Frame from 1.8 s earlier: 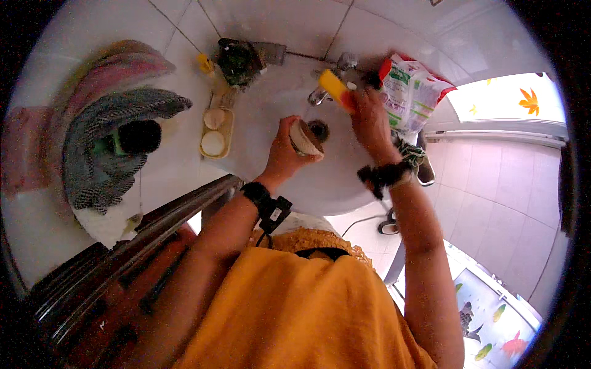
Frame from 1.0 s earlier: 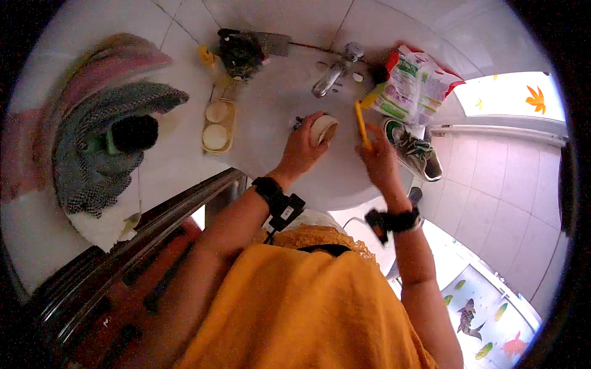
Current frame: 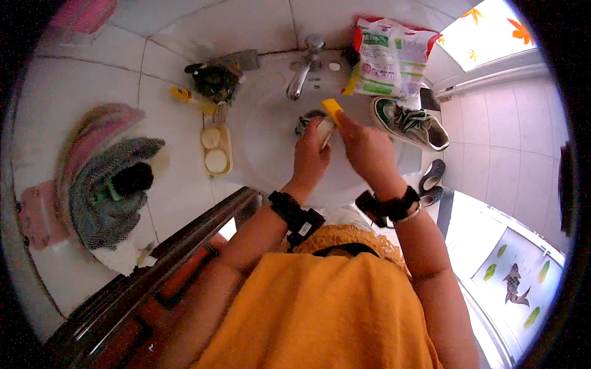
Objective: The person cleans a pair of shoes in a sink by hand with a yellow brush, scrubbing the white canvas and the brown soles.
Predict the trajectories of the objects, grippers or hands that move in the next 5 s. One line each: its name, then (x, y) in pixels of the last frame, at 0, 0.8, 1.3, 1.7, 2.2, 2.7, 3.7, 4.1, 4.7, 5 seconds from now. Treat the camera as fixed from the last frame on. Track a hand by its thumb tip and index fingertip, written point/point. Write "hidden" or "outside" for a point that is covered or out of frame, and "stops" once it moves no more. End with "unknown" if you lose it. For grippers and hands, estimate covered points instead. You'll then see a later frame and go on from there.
yellow scrub brush: (334, 112) (309, 129) (319, 122) (329, 125) (333, 117) (344, 93) (341, 87) (345, 89) (347, 91) (336, 106)
left hand: (327, 138)/(321, 115) (323, 137)/(314, 115) (320, 137)/(315, 114) (326, 141)/(317, 119) (329, 139)/(322, 119) (337, 124)/(326, 101) (342, 114)/(330, 98) (343, 118)/(334, 101) (344, 119)/(331, 102) (336, 115)/(323, 100)
right hand: (346, 132)/(341, 111) (326, 150)/(318, 132) (338, 146)/(331, 127) (347, 145)/(339, 128) (346, 139)/(341, 121) (351, 118)/(348, 96) (351, 115)/(345, 93) (353, 113)/(348, 92) (353, 111)/(349, 90) (347, 127)/(341, 106)

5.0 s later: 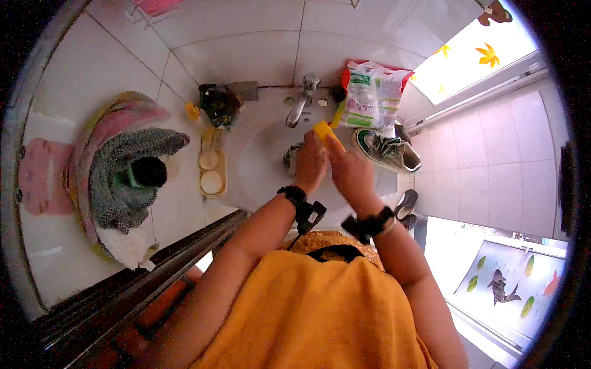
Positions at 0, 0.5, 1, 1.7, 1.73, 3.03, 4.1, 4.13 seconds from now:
yellow scrub brush: (327, 135) (320, 121) (319, 143) (324, 138) (321, 146) (315, 142) (316, 133) (316, 123)
white and green canvas sneaker: (299, 155) (300, 149) (292, 158) (297, 156) (297, 157) (300, 158) (287, 172) (287, 173)
left hand: (325, 144)/(314, 130) (319, 141)/(310, 129) (322, 143)/(310, 132) (327, 145)/(316, 135) (326, 144)/(315, 134) (309, 169)/(297, 136) (278, 167)/(265, 153) (275, 167)/(264, 154)
right hand: (336, 153)/(332, 134) (329, 144)/(323, 124) (331, 162)/(325, 142) (333, 161)/(329, 140) (331, 170)/(326, 149) (316, 161)/(320, 144) (322, 147)/(325, 135) (325, 138)/(327, 129)

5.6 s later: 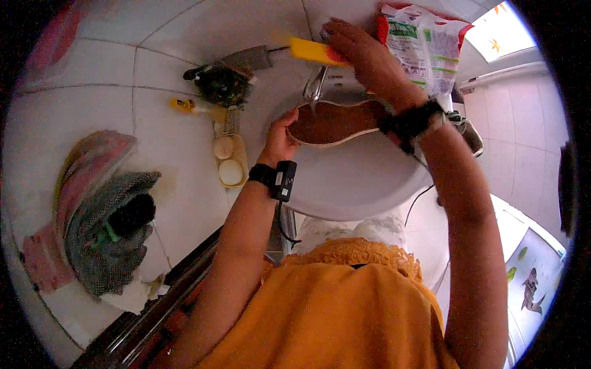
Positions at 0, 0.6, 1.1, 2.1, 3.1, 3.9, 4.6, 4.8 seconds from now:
yellow scrub brush: (317, 52) (407, 177) (350, 126) (318, 110) (322, 100) (323, 20) (341, 184) (348, 147)
white and green canvas sneaker: (336, 123) (345, 121) (305, 148) (299, 161) (302, 158) (308, 156) stops
left hand: (293, 108)/(303, 104) (308, 107)/(315, 102) (288, 153)/(279, 140) (293, 186)/(283, 166) (295, 185)/(284, 164) (300, 182)/(290, 163) stops
right hand: (346, 51)/(332, 39) (412, 184)/(408, 175) (351, 141)/(352, 136) (320, 100)/(318, 109) (332, 113)/(327, 100) (333, 30)/(344, 30) (357, 179)/(350, 172) (359, 148)/(354, 143)

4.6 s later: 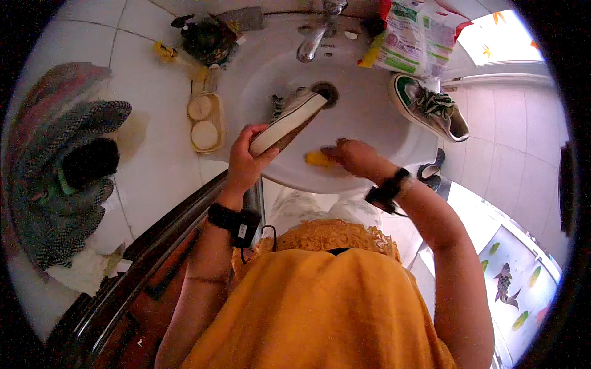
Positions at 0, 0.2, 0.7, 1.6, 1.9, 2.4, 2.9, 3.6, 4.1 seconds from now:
yellow scrub brush: (320, 159) (330, 122) (322, 138) (349, 130) (363, 129) (345, 123) (313, 125) (334, 90) (411, 24)
white and green canvas sneaker: (289, 120) (293, 119) (288, 120) (306, 114) (323, 120) (333, 136) stops
red and white detergent bag: (418, 37) (418, 37) (418, 37) (418, 37) (418, 37) (418, 37) (418, 37) (443, 42) (513, 80)
left hand: (276, 148)/(267, 127) (279, 147)/(271, 125) (274, 147)/(265, 128) (303, 148)/(292, 122) (320, 162)/(322, 134) (334, 129)/(336, 132) (322, 127)/(317, 121) (343, 105)/(324, 88) (395, 44)/(386, 3)
right hand: (338, 153)/(331, 147) (341, 123)/(336, 119) (335, 138)/(332, 136) (355, 141)/(352, 129) (370, 139)/(364, 132) (351, 145)/(349, 130) (450, 66)/(452, 59) (448, 37)/(437, 29) (466, 40)/(451, 28)

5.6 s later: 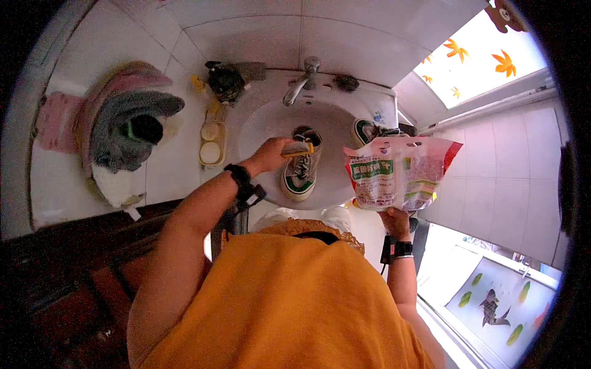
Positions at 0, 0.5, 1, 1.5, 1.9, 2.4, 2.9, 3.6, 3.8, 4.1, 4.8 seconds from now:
yellow scrub brush: (296, 149) (317, 134) (294, 123) (292, 125) (291, 125) (294, 125) (295, 123) (293, 120) (292, 119) (294, 124) (328, 94)
white and green canvas sneaker: (301, 166) (301, 166) (309, 149) (309, 148) (308, 148) (311, 148) (312, 147) (309, 143) (309, 141) (309, 144) (304, 156)
red and white detergent bag: (400, 173) (394, 179) (397, 163) (392, 153) (390, 149) (389, 148) (389, 143) (380, 144) (392, 147) (392, 156) (371, 131)
left hand: (293, 156)/(292, 138) (312, 140)/(309, 126) (301, 132)/(294, 134) (303, 132)/(295, 134) (302, 134)/(295, 136) (305, 134)/(297, 135) (305, 133)/(299, 135) (303, 130)/(297, 131) (302, 126)/(295, 129) (301, 132)/(296, 135) (334, 105)/(320, 86)
right hand: (388, 207)/(389, 184) (387, 212)/(393, 194) (392, 204)/(406, 185) (390, 196)/(407, 178) (392, 189)/(407, 176) (392, 188)/(407, 173) (392, 185)/(407, 169) (386, 183)/(404, 167) (389, 185)/(401, 172) (383, 186)/(375, 170) (364, 167)/(365, 151)

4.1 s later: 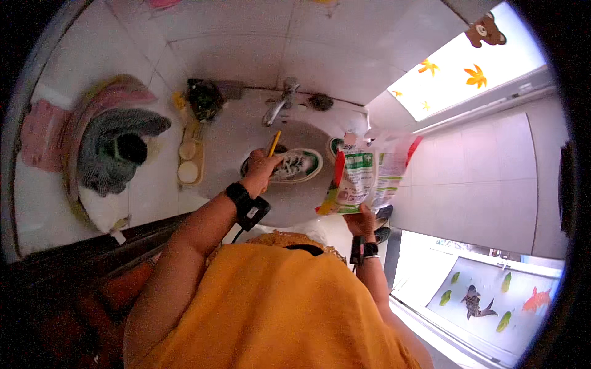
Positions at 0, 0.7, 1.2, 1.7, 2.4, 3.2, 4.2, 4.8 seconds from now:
yellow scrub brush: (273, 146) (314, 121) (327, 122) (364, 77) (328, 131) (316, 186) (312, 176) (296, 165)
white and green canvas sneaker: (288, 166) (281, 177) (281, 177) (281, 177) (281, 177) (275, 176) (278, 170) (275, 176)
red and white detergent bag: (369, 174) (349, 153) (336, 151) (365, 107) (358, 105) stops
left hand: (280, 154)/(274, 157) (322, 133)/(307, 112) (329, 131)/(324, 105) (368, 88)/(356, 63) (340, 135)/(332, 133) (262, 167)/(261, 167) (268, 161)/(272, 161) (280, 166)/(285, 171)
right hand: (362, 204)/(353, 189) (343, 187)/(343, 171) (321, 168)/(322, 155) (340, 134)/(338, 123) (343, 153)/(345, 131) (315, 202)/(313, 194) (315, 186)/(315, 181) (303, 184)/(303, 169)

